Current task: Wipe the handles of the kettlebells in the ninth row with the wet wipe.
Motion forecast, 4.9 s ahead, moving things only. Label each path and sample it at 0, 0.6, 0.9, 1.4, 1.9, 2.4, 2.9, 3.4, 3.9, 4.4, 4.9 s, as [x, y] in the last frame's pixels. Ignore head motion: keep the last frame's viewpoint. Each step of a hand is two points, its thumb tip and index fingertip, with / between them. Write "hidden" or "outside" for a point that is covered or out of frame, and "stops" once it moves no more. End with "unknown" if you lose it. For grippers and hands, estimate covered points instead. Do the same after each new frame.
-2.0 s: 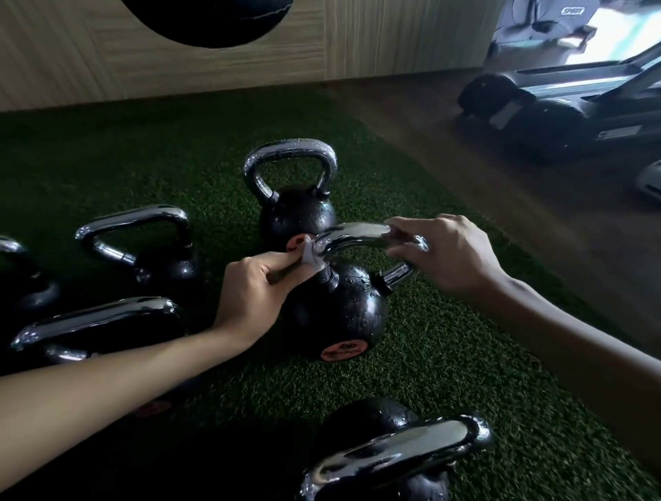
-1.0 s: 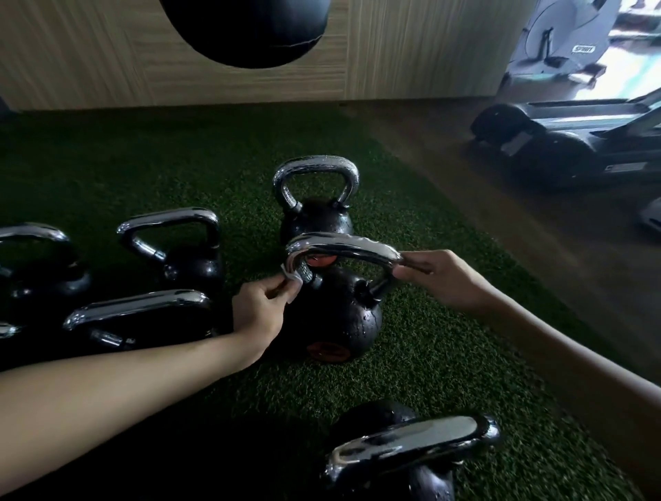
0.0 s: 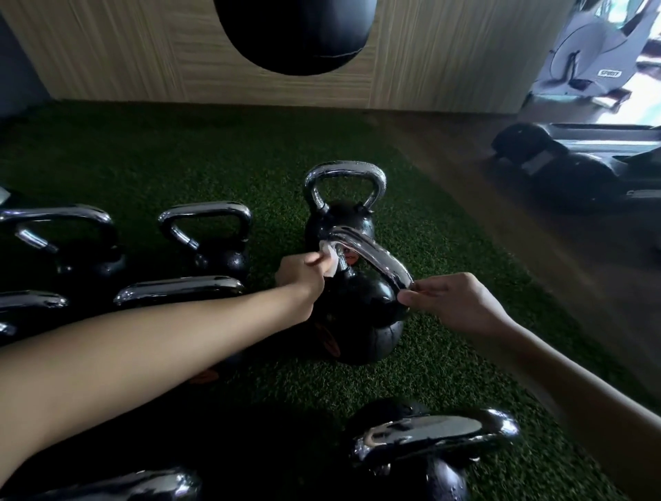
white wet wipe: [328, 258] [339, 244] [360, 257] [393, 309] [383, 305] [405, 284] [456, 247] [446, 257] [422, 261] [378, 257] [380, 249]
black kettlebell with chrome handle: [358, 306] [367, 307] [371, 309] [373, 300] [371, 301] [381, 312] [377, 306] [378, 307] [379, 304] [385, 298] [384, 296]
left hand: [332, 249]/[326, 251] [351, 242]/[347, 245] [375, 251]/[364, 255] [414, 302]/[399, 296] [398, 314]/[386, 308] [413, 289]/[404, 279] [418, 268]/[335, 228] [416, 265]/[341, 229] [383, 289]/[358, 201] [363, 295]/[385, 224] [363, 299]/[382, 229]
right hand: [396, 291]/[400, 288] [397, 292]/[400, 290] [397, 293]/[401, 290] [415, 291]/[404, 290] [414, 292]/[406, 289] [419, 282]/[405, 258] [465, 246]/[472, 240] [454, 258]/[459, 254] [427, 262]/[433, 263] [375, 269]/[380, 267] [377, 249]/[382, 242]

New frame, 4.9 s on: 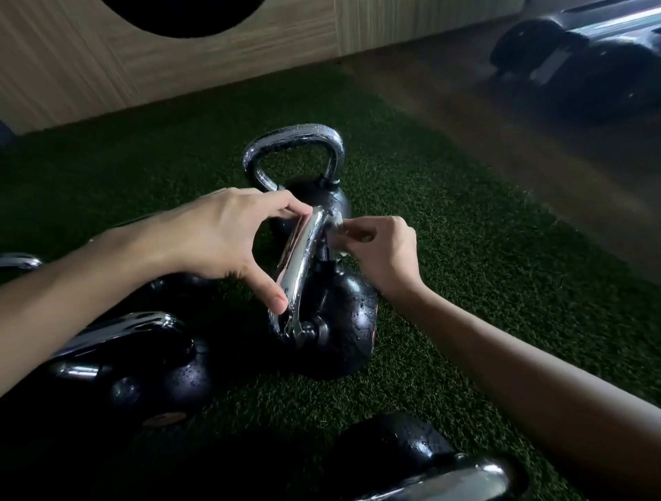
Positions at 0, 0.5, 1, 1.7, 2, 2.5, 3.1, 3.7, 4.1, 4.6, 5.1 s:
white wet wipe: [336, 232] [327, 236] [311, 269] [309, 326] [316, 296] [304, 316] [283, 289] [302, 245] [312, 241] [353, 225] [305, 203]
black kettlebell with chrome handle: [326, 306] [325, 307] [324, 314] [323, 313] [325, 312] [321, 314] [312, 310] [310, 308] [312, 308] [322, 311] [325, 311]
left hand: [288, 323]/[318, 211] [288, 322]/[316, 207] [286, 315]/[312, 208] [286, 313]/[306, 204] [301, 307]/[308, 201] [292, 309]/[306, 202] [270, 304]/[293, 206] [267, 299]/[292, 204] [268, 298]/[291, 205] [286, 308]/[303, 208] [302, 332]/[267, 269]
right hand: [330, 235]/[337, 224] [323, 250]/[329, 242] [303, 275]/[311, 261] [302, 333]/[308, 317] [309, 300]/[317, 289] [307, 317]/[295, 302] [274, 289]/[277, 280] [300, 240]/[302, 237] [307, 242]/[317, 244] [349, 234]/[356, 224] [324, 200]/[305, 198]

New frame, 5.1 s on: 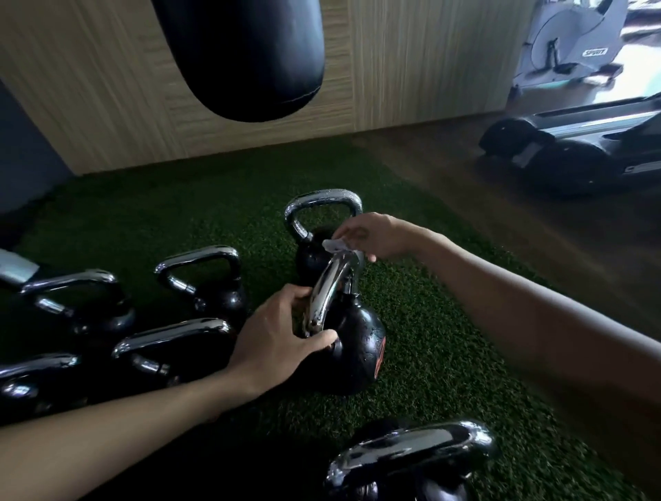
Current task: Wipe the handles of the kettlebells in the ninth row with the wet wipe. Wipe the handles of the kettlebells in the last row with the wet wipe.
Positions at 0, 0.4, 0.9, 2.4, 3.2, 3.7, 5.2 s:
white wet wipe: [337, 246] [341, 252] [347, 252] [363, 206] [327, 190] [325, 187] [362, 218]
black kettlebell with chrome handle: [323, 236] [323, 236] [323, 236] [323, 236] [316, 236] [328, 236] [347, 229]
left hand: [337, 333]/[311, 289] [325, 332]/[310, 285] [315, 322]/[311, 274] [284, 208]/[282, 195] [300, 203]/[297, 197] [301, 203]/[297, 197] [325, 198]/[327, 190]
right hand: [350, 245]/[337, 242] [355, 270]/[329, 250] [361, 274]/[337, 253] [357, 209]/[361, 207] [321, 200]/[311, 188] [327, 188]/[324, 188] [361, 226]/[357, 221]

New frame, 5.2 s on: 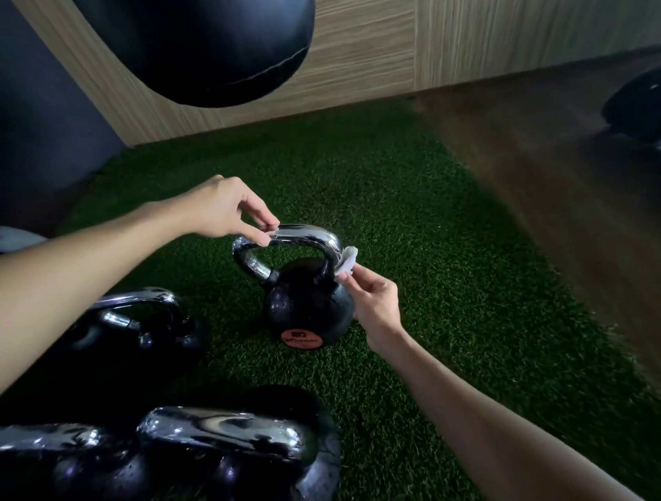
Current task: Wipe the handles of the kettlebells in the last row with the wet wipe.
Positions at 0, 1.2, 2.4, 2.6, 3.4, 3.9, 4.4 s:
white wet wipe: [346, 261] [235, 192] [316, 232] [313, 229] [307, 255] [290, 249] [285, 240]
black kettlebell with chrome handle: [304, 291] [277, 300] [301, 298] [318, 296] [321, 294] [293, 292] [287, 281]
left hand: [272, 244]/[280, 228] [237, 186]/[235, 182] [316, 234]/[326, 226] [321, 234]/[329, 214] [309, 263]/[313, 248] [292, 258]/[287, 245] [284, 241]/[278, 236]
right hand: [340, 275]/[340, 264] [298, 235]/[300, 205] [345, 250]/[347, 230] [375, 257]/[381, 236] [380, 259]/[395, 256] [301, 254]/[329, 256] [292, 239]/[300, 236]

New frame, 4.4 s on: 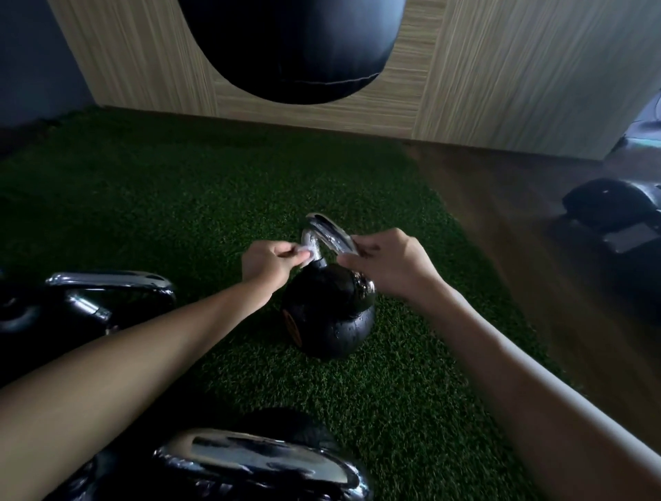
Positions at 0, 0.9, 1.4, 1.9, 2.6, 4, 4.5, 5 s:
white wet wipe: [307, 251] [320, 233] [354, 276] [345, 304] [386, 262] [382, 265] [351, 250] [349, 238]
black kettlebell with chrome handle: [327, 296] [330, 299] [345, 302] [347, 301] [357, 315] [344, 299] stops
left hand: [307, 251]/[298, 245] [330, 231]/[314, 228] [373, 279]/[347, 269] [352, 311]/[354, 297] [383, 273]/[373, 255] [332, 301]/[336, 219] [326, 286]/[344, 215] [327, 287]/[342, 218]
right hand: [339, 253]/[342, 251] [362, 274]/[356, 263] [379, 286]/[368, 277] [377, 285]/[369, 279] [401, 259]/[382, 268] [386, 264]/[387, 268] [352, 248]/[354, 253] [351, 237]/[355, 237]

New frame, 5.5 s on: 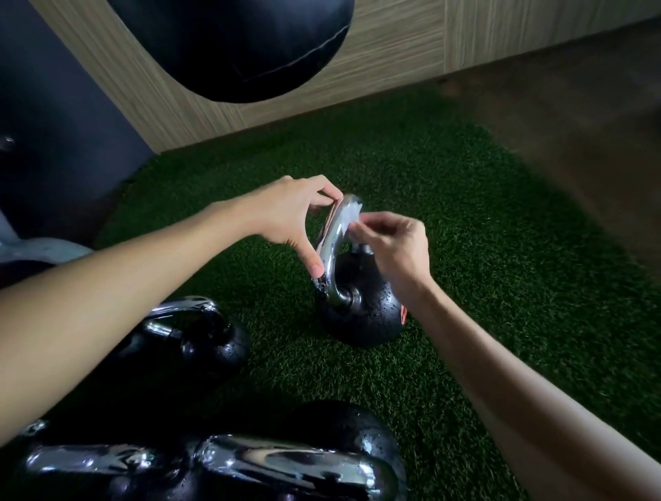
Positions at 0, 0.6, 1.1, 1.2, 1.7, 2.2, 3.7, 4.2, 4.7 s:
white wet wipe: [352, 217] [330, 266] [356, 264] [353, 265] [348, 282] [344, 280] [358, 215] [357, 218] [390, 202]
left hand: [330, 281]/[339, 201] [326, 280]/[339, 202] [327, 280]/[339, 203] [327, 280]/[340, 203] [326, 280]/[338, 203] [325, 279]/[337, 202] [325, 280]/[337, 202] [324, 278]/[336, 202] [332, 281]/[324, 213]
right hand: [351, 226]/[356, 224] [336, 271]/[340, 253] [358, 261]/[360, 255] [355, 263]/[360, 257] [354, 289]/[333, 277] [346, 286]/[337, 274] [353, 217]/[361, 213] [356, 226]/[359, 222] [387, 210]/[393, 205]

